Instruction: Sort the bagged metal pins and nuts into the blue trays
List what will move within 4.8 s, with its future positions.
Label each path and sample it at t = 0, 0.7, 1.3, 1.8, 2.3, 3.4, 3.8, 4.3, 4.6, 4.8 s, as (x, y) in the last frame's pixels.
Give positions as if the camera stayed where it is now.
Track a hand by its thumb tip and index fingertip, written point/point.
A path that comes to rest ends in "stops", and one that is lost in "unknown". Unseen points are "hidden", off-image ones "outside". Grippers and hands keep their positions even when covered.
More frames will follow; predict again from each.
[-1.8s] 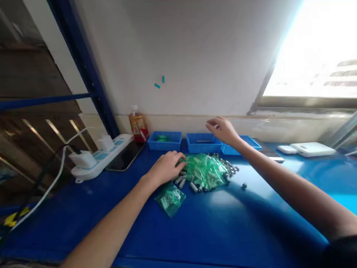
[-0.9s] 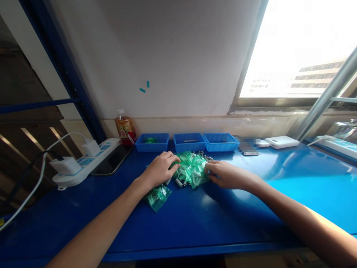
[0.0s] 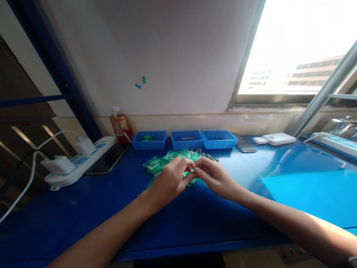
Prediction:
small metal nut: hidden (193, 169) (194, 168) (193, 170) (225, 136) hidden hidden hidden hidden hidden
left hand: (194, 173)/(193, 169) (193, 171)/(192, 172) (194, 174)/(196, 168) (192, 167)/(189, 174) (184, 166)/(183, 166) (166, 177)/(160, 181) (185, 177)/(180, 186) (186, 174)/(191, 169) (185, 169)/(186, 173) (183, 170)/(181, 180)
right hand: (194, 170)/(195, 174) (196, 167)/(197, 174) (199, 167)/(199, 174) (197, 173)/(193, 168) (226, 135)/(226, 136) (197, 171)/(198, 173) (185, 184)/(181, 180) (190, 168)/(193, 178) (192, 169)/(189, 167) (190, 173)/(188, 169)

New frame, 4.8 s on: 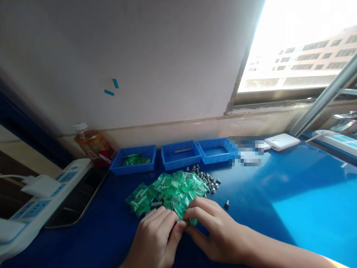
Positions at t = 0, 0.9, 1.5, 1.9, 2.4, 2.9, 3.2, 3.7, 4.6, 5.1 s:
silver metal pin: (183, 222) (175, 150) hidden hidden hidden hidden hidden hidden hidden hidden
silver metal pin: hidden hidden hidden hidden hidden hidden hidden hidden (154, 224) (163, 221)
left hand: (179, 221)/(177, 236) (175, 216)/(180, 203) (174, 219)/(180, 210) (173, 221)/(180, 214) (174, 222)/(181, 216) (177, 221)/(182, 218) (183, 221)/(186, 213) (169, 218)/(174, 211) (155, 225)/(151, 227) (163, 217)/(165, 218)
right hand: (189, 230)/(186, 224) (176, 152)/(176, 152) (168, 154)/(164, 150) (166, 153)/(163, 144) (169, 154)/(162, 146) (209, 178)/(209, 176) (212, 196)/(213, 192) (191, 175)/(191, 171) (183, 193)/(181, 186) (168, 228)/(163, 225)

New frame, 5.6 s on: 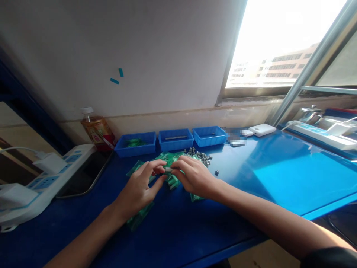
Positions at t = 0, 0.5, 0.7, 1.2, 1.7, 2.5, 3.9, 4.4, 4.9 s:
silver metal pin: (168, 170) (169, 175) (167, 171) (167, 176) (182, 136) hidden hidden hidden hidden
left hand: (165, 176)/(166, 165) (166, 175)/(165, 181) (167, 176)/(169, 168) (167, 173)/(163, 178) (170, 179)/(170, 180) (170, 180)/(170, 183) (169, 183)/(169, 182) (169, 183)/(170, 182) (172, 192)/(168, 183)
right hand: (173, 171)/(172, 171) (170, 180)/(169, 176) (172, 173)/(170, 172) (169, 182)/(167, 177) (184, 135)/(182, 134) (184, 139)/(182, 136) (185, 138)/(183, 138) (184, 137)/(184, 137) (182, 131)/(182, 129)

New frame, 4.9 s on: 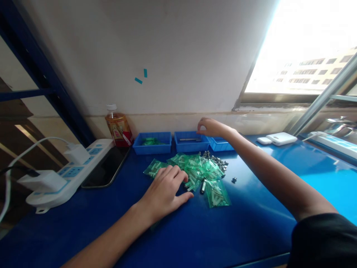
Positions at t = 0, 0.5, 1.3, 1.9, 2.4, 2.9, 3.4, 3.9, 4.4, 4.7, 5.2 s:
silver metal pin: (190, 189) (191, 188) (192, 176) (192, 179) (193, 178) (191, 174) (188, 177) (195, 137) (189, 140) hidden hidden
left hand: (191, 195)/(186, 185) (188, 191)/(188, 190) (188, 178)/(192, 172) (189, 177)/(189, 184) (189, 177)/(190, 178) (189, 180)/(191, 172) (190, 179)/(187, 179) (191, 182)/(189, 175) (190, 185)/(189, 180) stops
right hand: (198, 134)/(198, 132) (201, 174)/(201, 176) (196, 180)/(195, 180) (194, 184)/(194, 181) (194, 183)/(193, 176) (196, 179)/(192, 179) (194, 185)/(188, 178) (198, 136)/(193, 135) (194, 141)/(190, 141) stops

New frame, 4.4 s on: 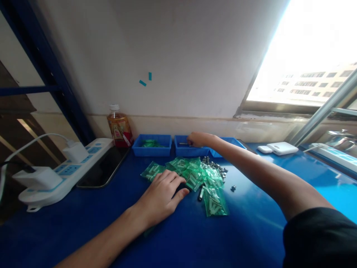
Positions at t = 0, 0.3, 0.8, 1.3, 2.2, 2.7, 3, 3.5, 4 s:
left hand: (188, 190)/(187, 185) (188, 190)/(187, 185) (187, 190)/(188, 185) (187, 192)/(188, 185) (174, 181)/(173, 179) (166, 184)/(164, 186) (164, 188)/(160, 188) (197, 189)/(194, 182) (196, 193)/(196, 190)
right hand: (194, 146)/(190, 145) (195, 144)/(193, 143) (193, 144)/(193, 144) (195, 143)/(194, 143) (205, 184)/(203, 185) (203, 193)/(201, 192) (203, 193)/(201, 193) (201, 199)/(198, 195) (200, 195)/(200, 191)

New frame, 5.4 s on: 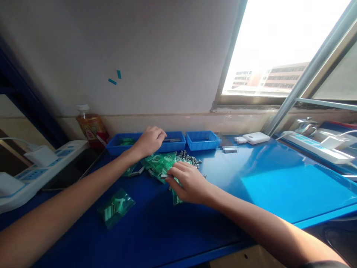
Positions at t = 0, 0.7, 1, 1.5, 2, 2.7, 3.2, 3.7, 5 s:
silver metal pin: (165, 176) (160, 182) (158, 181) (159, 179) (159, 184) (166, 139) (162, 141) (162, 141) hidden
left hand: (163, 135)/(164, 139) (158, 186)/(162, 185) (154, 178)/(155, 188) (158, 184)/(160, 174) (158, 182)/(155, 190) (156, 183)/(160, 184) (160, 195)/(161, 195) (160, 197)/(162, 196) (135, 172)/(135, 173)
right hand: (166, 178)/(170, 180) (164, 182)/(168, 193) (160, 190)/(161, 181) (165, 179)/(164, 182) (158, 189)/(161, 186) (168, 139)/(168, 138) (168, 142)/(167, 141) (167, 141)/(168, 140) (166, 181)/(164, 179)

